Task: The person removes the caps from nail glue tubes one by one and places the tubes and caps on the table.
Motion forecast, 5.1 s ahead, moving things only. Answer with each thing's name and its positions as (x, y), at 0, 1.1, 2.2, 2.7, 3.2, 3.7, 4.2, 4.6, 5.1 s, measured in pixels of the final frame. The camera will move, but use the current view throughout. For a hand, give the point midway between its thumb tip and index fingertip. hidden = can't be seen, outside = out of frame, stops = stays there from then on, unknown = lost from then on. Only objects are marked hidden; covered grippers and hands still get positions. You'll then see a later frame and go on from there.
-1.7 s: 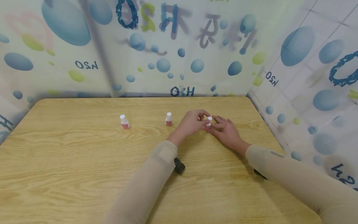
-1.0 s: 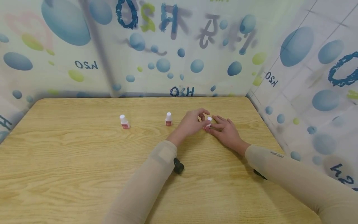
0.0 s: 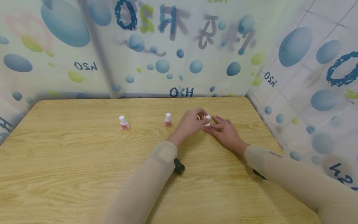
white nail glue cap: (208, 118) (203, 116) (199, 124) stops
left hand: (206, 118) (202, 116) (197, 124) (196, 125) (197, 128) (195, 127) (196, 128) (196, 128) (197, 123)

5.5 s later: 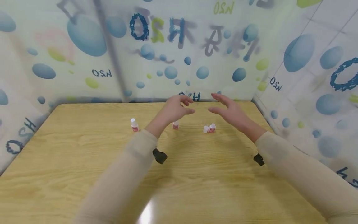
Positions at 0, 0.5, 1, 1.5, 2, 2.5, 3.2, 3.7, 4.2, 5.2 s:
left hand: (192, 106) (175, 99) (167, 107) (170, 117) (173, 118) (172, 120) stops
right hand: (207, 100) (186, 104) (174, 114) (175, 124) (171, 128) (170, 128) unknown

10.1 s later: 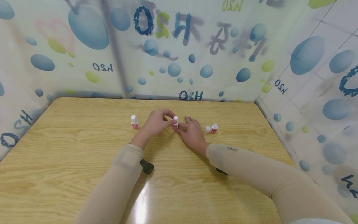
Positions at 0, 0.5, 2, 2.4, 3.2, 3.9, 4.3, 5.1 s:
white nail glue cap: (176, 119) (175, 118) (171, 114) (168, 116) (166, 123) (168, 122) (168, 125) (169, 126)
left hand: (173, 119) (173, 117) (170, 114) (167, 116) (166, 123) (165, 123) (166, 127) (166, 127)

